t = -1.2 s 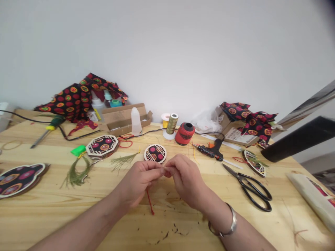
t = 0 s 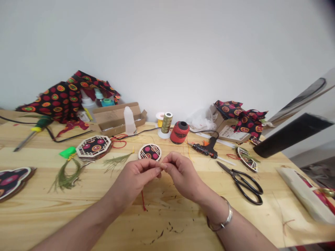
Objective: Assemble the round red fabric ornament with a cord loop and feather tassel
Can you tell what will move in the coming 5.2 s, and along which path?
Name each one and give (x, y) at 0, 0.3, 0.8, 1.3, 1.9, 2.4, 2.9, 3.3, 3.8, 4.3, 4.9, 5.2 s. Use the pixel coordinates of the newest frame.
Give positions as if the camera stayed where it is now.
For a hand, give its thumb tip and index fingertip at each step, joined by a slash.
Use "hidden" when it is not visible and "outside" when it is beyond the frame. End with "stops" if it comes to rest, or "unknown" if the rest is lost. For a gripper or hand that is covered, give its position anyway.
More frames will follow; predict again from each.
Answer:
red cord loop: (143, 195) (142, 197) (143, 195) (142, 189) (141, 194) (141, 202) (143, 197) (146, 193) (142, 191) (143, 193) (143, 187) (141, 184)
left hand: (161, 168)/(164, 170) (162, 170)/(165, 171) (163, 169)/(164, 174) (158, 161)/(159, 162) (161, 168)/(162, 170) (167, 181)/(167, 184) (163, 172)/(163, 177) (161, 169)/(164, 172) (159, 163)/(160, 165) (161, 166)/(163, 167) (152, 156)/(152, 158) (152, 155)/(153, 156)
right hand: (162, 163)/(162, 169) (161, 164)/(162, 170) (161, 163)/(164, 167) (158, 167)/(163, 172) (162, 161)/(163, 165) (163, 160)/(164, 164) (163, 161)/(163, 165) (161, 167)/(159, 172) (160, 169)/(159, 158) (162, 160)/(163, 166) (158, 168)/(152, 169) (161, 165)/(154, 167)

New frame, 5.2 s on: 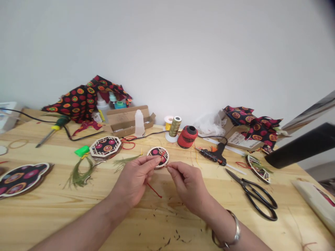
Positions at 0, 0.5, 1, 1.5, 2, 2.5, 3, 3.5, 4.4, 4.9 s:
red cord loop: (151, 187) (151, 186) (151, 186) (152, 187) (151, 190) (155, 197) (152, 191) (150, 187) (152, 188) (152, 190)
left hand: (162, 158)/(162, 159) (161, 157)/(162, 159) (162, 159)/(162, 163) (161, 159)/(157, 167) (164, 164)/(162, 170) (173, 178)/(175, 181) (169, 165)/(171, 168) (165, 160)/(166, 164) (164, 161)/(163, 168) (165, 161)/(166, 166)
right hand: (170, 169)/(163, 171) (171, 170)/(165, 171) (169, 176)/(163, 176) (169, 184)/(165, 188) (171, 185)/(165, 187) (176, 164)/(172, 169) (171, 168)/(167, 173) (171, 173)/(168, 181) (172, 181)/(165, 180) (173, 182)/(165, 182)

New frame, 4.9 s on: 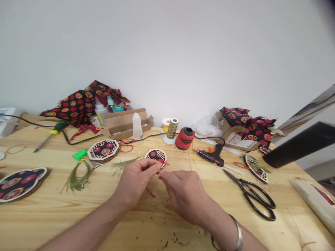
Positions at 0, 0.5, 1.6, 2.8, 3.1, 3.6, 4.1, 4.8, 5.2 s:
red cord loop: (149, 192) (150, 196) (148, 196) (145, 193) (145, 190) (146, 191) (147, 189) (149, 203) (153, 197)
black scissors: (248, 191) (248, 191) (248, 191) (248, 191) (238, 207) (183, 198) (202, 194) (248, 187) (248, 187)
thin red thread: hidden hidden (164, 202) (166, 195) (166, 193) (172, 174) (166, 186) (179, 183) hidden
left hand: (162, 162)/(163, 168) (167, 167)/(168, 171) (167, 170)/(165, 180) (161, 162)/(162, 169) (161, 160)/(163, 166) (160, 163)/(165, 164) (157, 158)/(161, 157) (162, 164)/(164, 166) (164, 160)/(168, 165)
right hand: (170, 184)/(163, 184) (169, 185)/(163, 184) (171, 168)/(170, 175) (263, 202)/(252, 190) (233, 209)/(231, 205) (185, 200)/(188, 191) (199, 194)/(208, 200) (206, 161)/(201, 158) (172, 175)/(165, 171)

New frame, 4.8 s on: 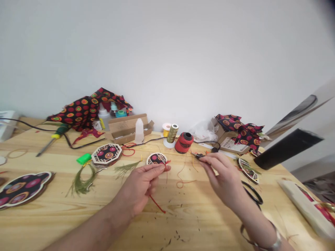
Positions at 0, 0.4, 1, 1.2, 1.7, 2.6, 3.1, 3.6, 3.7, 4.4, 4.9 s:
red cord loop: (155, 202) (158, 197) (159, 199) (159, 199) (161, 202) (155, 209) (157, 202) (157, 195) (157, 195) (169, 175) (172, 174)
left hand: (166, 166)/(167, 168) (167, 163)/(170, 167) (168, 167)/(166, 170) (169, 166)/(167, 170) (172, 170)/(170, 173) (174, 184)/(174, 192) (176, 178)/(177, 184) (170, 167)/(171, 174) (171, 167)/(171, 174) (170, 171)/(174, 171) (170, 173)/(175, 173)
right hand: (205, 163)/(200, 160) (175, 176)/(168, 173) (175, 178)/(169, 177) (174, 177)/(166, 174) (174, 181)/(170, 180) (171, 179)/(174, 183) (176, 172)/(176, 175) (173, 171)/(174, 174) (174, 171)/(173, 174) (172, 176)/(171, 179) (171, 178)/(173, 183)

